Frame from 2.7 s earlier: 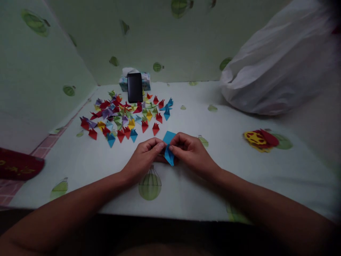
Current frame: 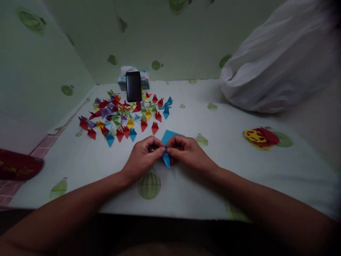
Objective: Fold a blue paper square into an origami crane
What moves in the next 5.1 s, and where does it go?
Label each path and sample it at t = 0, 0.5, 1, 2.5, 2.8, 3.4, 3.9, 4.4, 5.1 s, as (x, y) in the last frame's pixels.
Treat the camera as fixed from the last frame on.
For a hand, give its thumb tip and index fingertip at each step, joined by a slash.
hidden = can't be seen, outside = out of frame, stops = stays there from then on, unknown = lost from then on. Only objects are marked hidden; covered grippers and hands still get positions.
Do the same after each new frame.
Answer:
blue folded origami paper: (166, 156) (166, 157) (167, 153) (163, 156) (164, 157) (164, 156) (165, 155) (163, 150) (166, 142)
left hand: (167, 148)/(164, 150) (168, 148)/(165, 149) (167, 145)/(166, 146) (168, 147)/(165, 149) (167, 147)/(165, 150) (167, 145)/(164, 149) (167, 145)/(164, 146) (159, 138)/(158, 142) (164, 143)/(161, 139)
right hand: (164, 151)/(169, 150) (164, 151)/(168, 152) (166, 148)/(170, 149) (166, 147)/(169, 151) (167, 149)/(170, 153) (165, 149)/(170, 152) (163, 149)/(169, 153) (161, 150)/(165, 146) (171, 145)/(173, 144)

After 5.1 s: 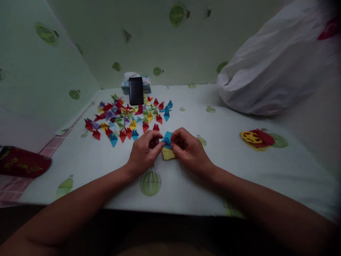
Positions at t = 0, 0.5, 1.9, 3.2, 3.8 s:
left hand: (164, 143)/(162, 139) (161, 139)/(155, 138) (168, 147)/(162, 146) stops

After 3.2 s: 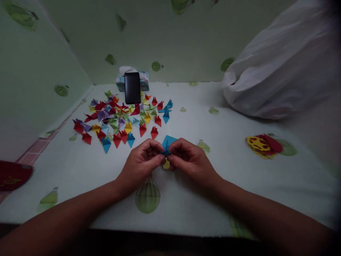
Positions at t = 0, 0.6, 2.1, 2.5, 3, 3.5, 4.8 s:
blue folded origami paper: (166, 151) (166, 152) (166, 155) (165, 156) (168, 153) (167, 153) (167, 159)
left hand: (167, 156)/(162, 152) (167, 157)/(162, 154) (171, 157)/(165, 157) (172, 159)/(165, 161) (169, 153)/(166, 159) (163, 147)/(158, 157) (168, 155)/(163, 156)
right hand: (167, 158)/(171, 156) (169, 157)/(170, 156) (166, 152)/(172, 157) (167, 150)/(169, 158) (169, 147)/(174, 154) (170, 148)/(179, 156) (166, 151)/(170, 157)

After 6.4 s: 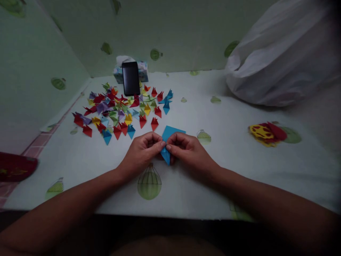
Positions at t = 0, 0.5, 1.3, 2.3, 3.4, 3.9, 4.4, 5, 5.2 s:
blue folded origami paper: (166, 154) (163, 152) (167, 145) (168, 152) (166, 148) (167, 143) (169, 144) (166, 138) (164, 137)
right hand: (165, 147)/(170, 149) (161, 148)/(171, 155) (165, 140)/(172, 148) (166, 140)/(171, 151) (167, 142)/(171, 149) (169, 140)/(174, 149) (168, 138)/(173, 147) (174, 140)/(168, 143) (169, 145)/(159, 143)

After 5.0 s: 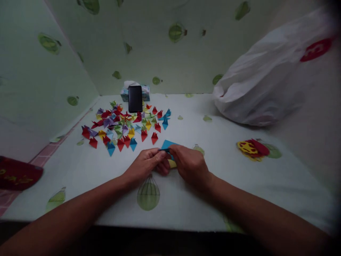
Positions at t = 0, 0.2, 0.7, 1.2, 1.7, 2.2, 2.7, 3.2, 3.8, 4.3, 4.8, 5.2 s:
blue folded origami paper: (166, 151) (163, 150) (163, 153) (165, 157) (165, 155) (166, 155) (166, 157) (165, 157) (166, 157) (165, 158) (168, 161) (168, 161)
left hand: (169, 151)/(167, 162) (166, 149)/(167, 156) (164, 153)/(163, 145) (166, 156)/(161, 144) (164, 154)/(160, 144) (166, 156)/(163, 145) (166, 156)/(161, 148) (164, 152)/(161, 148) (166, 152)/(163, 154) (166, 153)/(162, 154) (169, 158)/(162, 158) (168, 158)/(163, 159)
right hand: (172, 152)/(167, 155) (168, 156)/(159, 155) (164, 155)/(169, 160) (164, 154)/(168, 161) (166, 152)/(166, 161) (165, 157)/(171, 164) (166, 153)/(170, 159) (165, 158)/(170, 160) (164, 154)/(169, 159) stops

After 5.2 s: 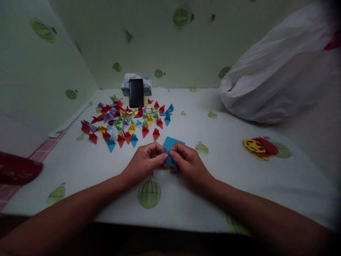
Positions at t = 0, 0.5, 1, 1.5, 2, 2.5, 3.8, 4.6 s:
blue folded origami paper: (170, 159) (170, 162) (169, 154) (170, 154) (169, 156) (169, 151) (169, 153) (172, 154)
left hand: (170, 156)/(164, 158) (169, 152)/(166, 161) (165, 145)/(164, 157) (169, 153)/(167, 156) (170, 155)/(164, 161) (168, 155)/(165, 155) (164, 157)/(166, 158) (168, 159)/(171, 160)
right hand: (167, 152)/(172, 159) (167, 152)/(173, 163) (168, 150)/(173, 158) (168, 149)/(174, 156) (167, 150)/(173, 158) (169, 148)/(173, 153) (171, 155)/(173, 156) (171, 153)/(174, 152)

